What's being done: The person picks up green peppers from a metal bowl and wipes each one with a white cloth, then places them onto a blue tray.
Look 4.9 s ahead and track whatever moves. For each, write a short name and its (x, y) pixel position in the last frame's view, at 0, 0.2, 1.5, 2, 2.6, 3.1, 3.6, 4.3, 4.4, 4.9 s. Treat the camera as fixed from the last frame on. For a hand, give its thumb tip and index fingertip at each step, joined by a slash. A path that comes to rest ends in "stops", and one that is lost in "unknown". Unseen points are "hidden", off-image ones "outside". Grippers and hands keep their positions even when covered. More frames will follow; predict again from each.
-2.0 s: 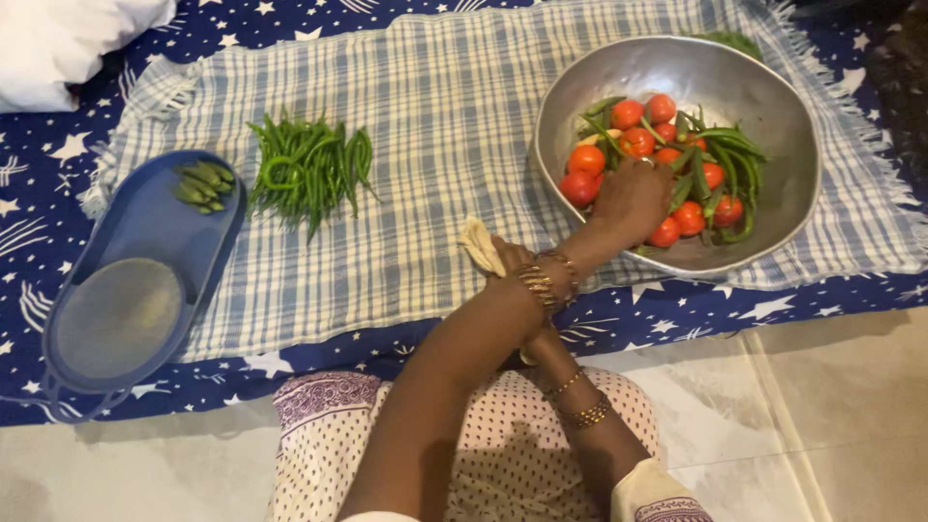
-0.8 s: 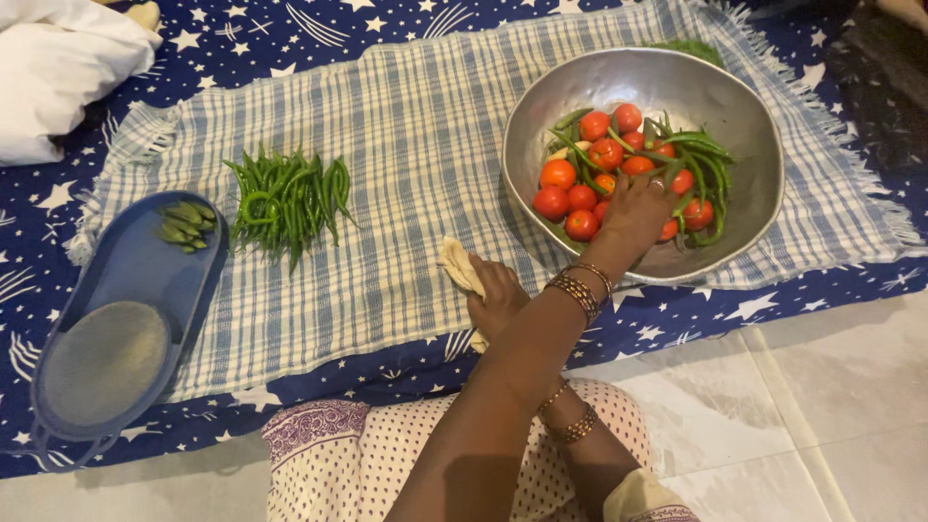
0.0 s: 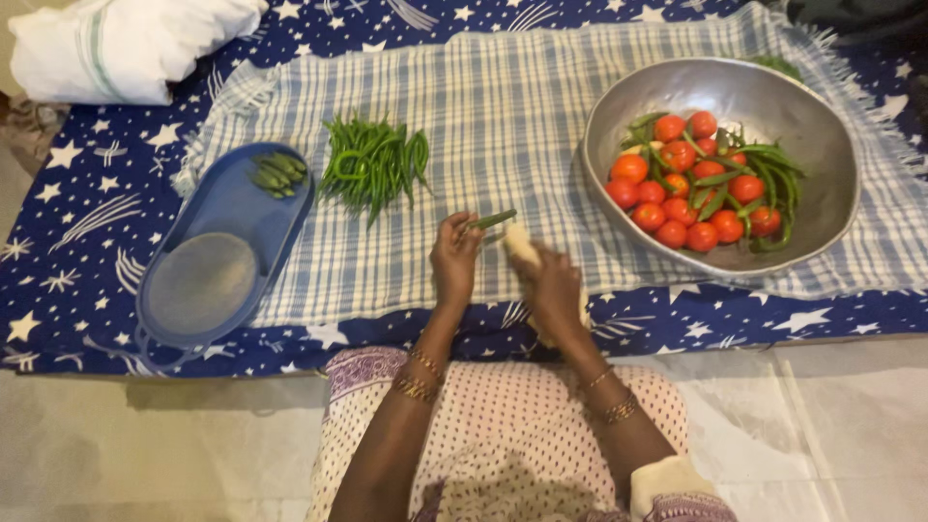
green okra-like pepper pod: (492, 220) (498, 241) (504, 248) (503, 257) (526, 255) (512, 257) stops
small white wiping cloth: (525, 251) (547, 258) (540, 272) (537, 281) (504, 275) (551, 271) (551, 276) (558, 272) (561, 271) (544, 273)
left hand: (478, 231)/(469, 214) (488, 250)/(480, 231) (494, 266)/(491, 256) (498, 268)/(496, 260) (495, 273)/(491, 258) (492, 267)/(493, 259) (494, 267)/(493, 259) (493, 267)/(493, 257) (492, 266)/(493, 256) (493, 259)/(492, 253)
right hand: (521, 274)/(510, 262) (548, 270)/(541, 250) (542, 261)/(546, 223) (535, 267)/(538, 239) (505, 286)/(502, 250) (554, 262)/(546, 242) (550, 261)/(545, 250) (562, 261)/(555, 244) (567, 257)/(560, 237) (546, 267)/(535, 250)

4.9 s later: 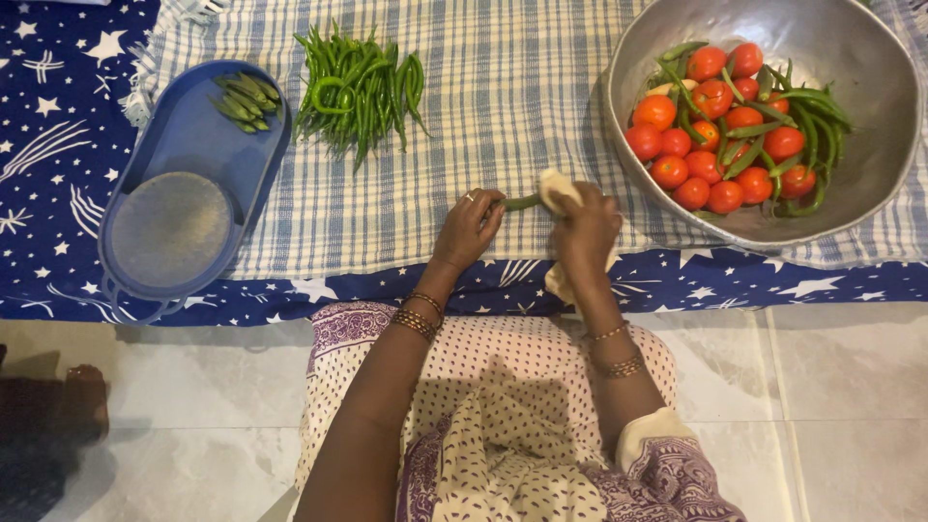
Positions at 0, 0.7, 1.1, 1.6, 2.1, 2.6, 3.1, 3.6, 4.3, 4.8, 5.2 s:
small white wiping cloth: (557, 225) (553, 223) (565, 223) (564, 220) (535, 205) (571, 225) (521, 207) (564, 239) (555, 243) (552, 231) (562, 246)
right hand: (560, 217)/(549, 198) (556, 218)/(546, 196) (573, 208)/(570, 179) (569, 212)/(559, 191) (540, 221)/(531, 192) (579, 220)/(579, 189) (517, 224)/(513, 203) (564, 206)/(569, 183) (557, 225)/(549, 208) (545, 215)/(548, 187) (570, 221)/(566, 198)

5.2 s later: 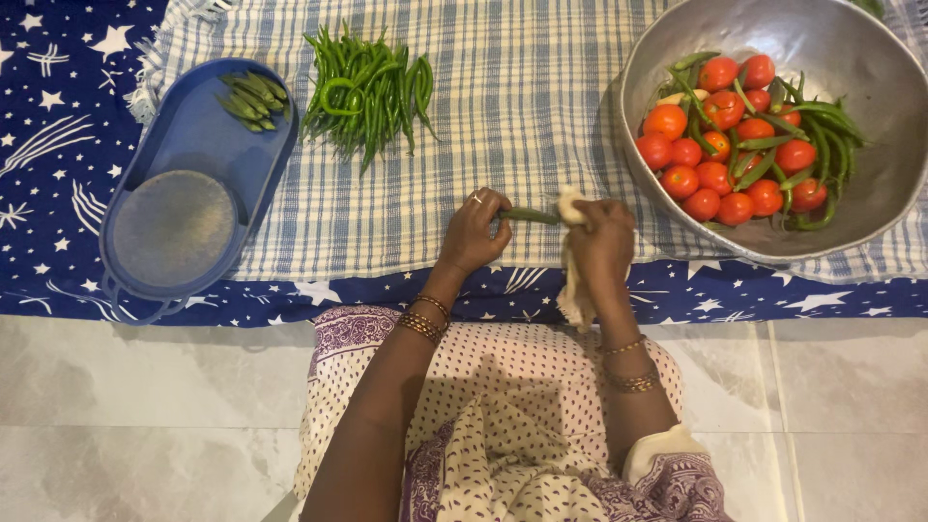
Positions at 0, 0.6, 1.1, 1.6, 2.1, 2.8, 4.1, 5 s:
small white wiping cloth: (570, 254) (554, 250) (547, 270) (593, 257) (582, 265) (571, 241) (575, 246) (561, 251)
left hand: (505, 218)/(506, 212) (512, 213)/(507, 200) (540, 230)/(524, 209) (507, 213)/(506, 205) (504, 225)/(504, 217) (511, 230)/(501, 218) (509, 227)/(504, 222) (509, 222)/(505, 219)
right hand: (578, 229)/(575, 206) (548, 230)/(556, 191) (552, 241)/(565, 216) (597, 243)/(601, 218) (582, 235)/(588, 210) (570, 201)/(573, 180) (588, 199)/(589, 183) (575, 214)/(575, 194)

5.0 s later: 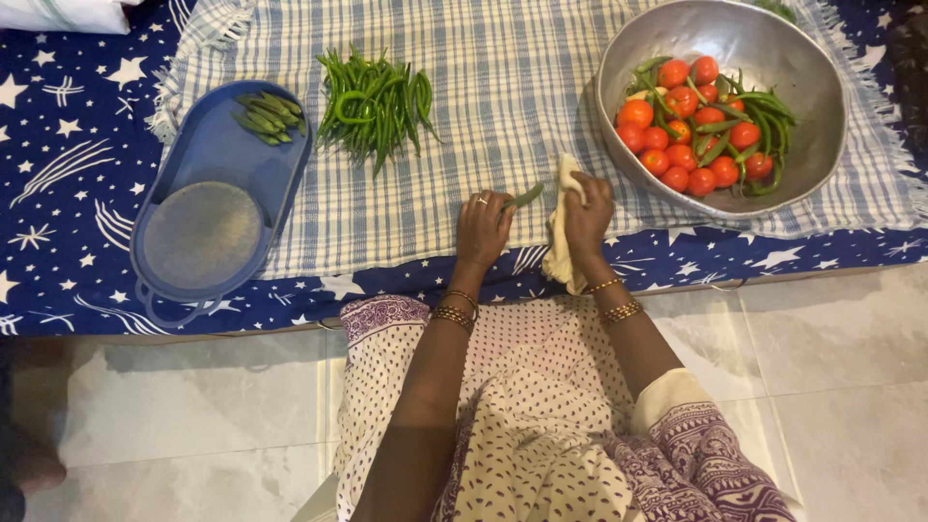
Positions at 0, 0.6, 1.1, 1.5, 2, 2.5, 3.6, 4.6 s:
small white wiping cloth: (561, 229) (563, 225) (539, 228) (556, 225) (535, 229) (552, 225) (548, 222) (537, 217)
right hand: (571, 194)/(569, 177) (576, 190)/(577, 172) (532, 208)/(526, 190) (567, 191)/(567, 172) (524, 205)/(518, 187) (558, 190)/(560, 169) (556, 192)/(558, 166) (539, 200)/(536, 176)

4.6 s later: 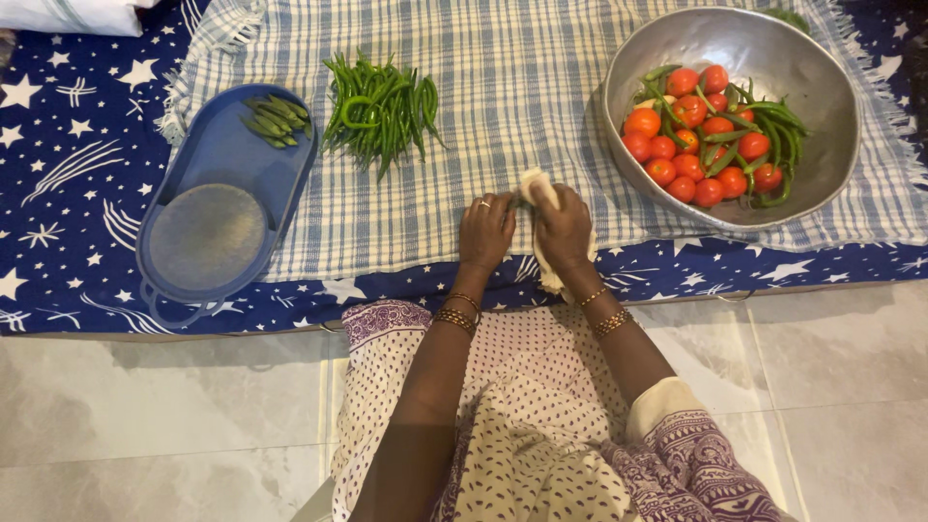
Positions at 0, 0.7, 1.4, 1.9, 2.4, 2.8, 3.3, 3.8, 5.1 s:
green okra-like pepper pod: (518, 197) (531, 197) (521, 204) (528, 208) (523, 210) (525, 209) (518, 211) (509, 217) (511, 215)
small white wiping cloth: (538, 225) (553, 227) (542, 229) (555, 235) (548, 253) (582, 241) (546, 262) (527, 262) (569, 239)
right hand: (540, 207)/(538, 183) (563, 198)/(567, 175) (543, 206)/(545, 190) (571, 205)/(569, 182) (556, 219)/(552, 201) (589, 207)/(586, 187) (543, 228)/(544, 209) (527, 223)/(526, 200) (578, 199)/(582, 181)

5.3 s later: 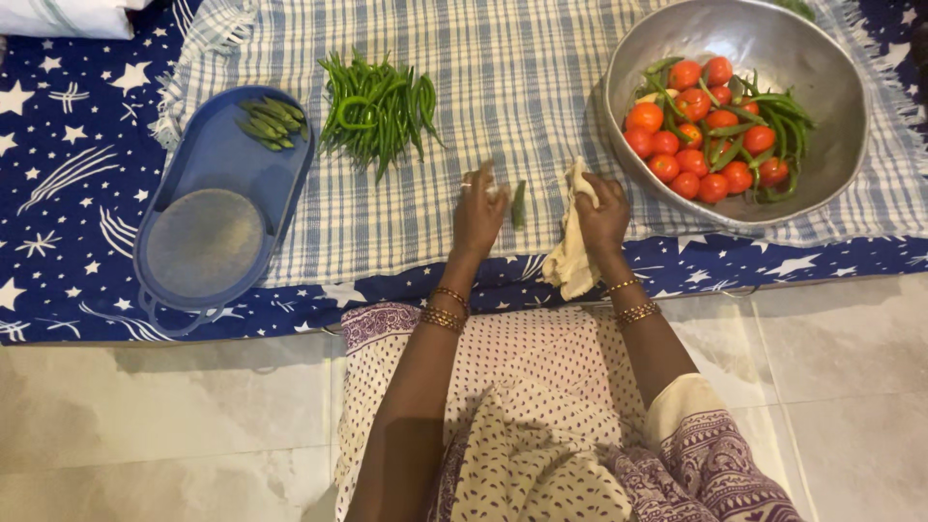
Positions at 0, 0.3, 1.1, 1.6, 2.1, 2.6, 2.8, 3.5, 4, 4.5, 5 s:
green okra-like pepper pod: (518, 204) (518, 204) (523, 201) (527, 200) (520, 206) (523, 197) (520, 197) (525, 198) (509, 209) (525, 205) (497, 210)
small white wiping cloth: (573, 236) (571, 234) (549, 240) (557, 232) (544, 249) (569, 237) (549, 248) (561, 240) (532, 254) (565, 238) (568, 237)
left hand: (509, 195)/(498, 175) (533, 228)/(504, 205) (514, 215)/(508, 206) (510, 213)/(502, 200) (507, 216)/(503, 211) (508, 209)/(502, 203) (507, 208)/(501, 203) (508, 208)/(503, 204) (510, 215)/(504, 203) (515, 218)/(505, 199) (492, 217)/(483, 205)
right hand: (580, 197)/(584, 178) (580, 197)/(583, 178) (545, 201)/(545, 183) (565, 192)/(567, 175) (544, 210)/(546, 191) (578, 202)/(581, 180) (552, 215)/(552, 193) (572, 200)/(572, 181) (531, 218)/(530, 197) (579, 198)/(583, 176) (581, 198)/(585, 177)

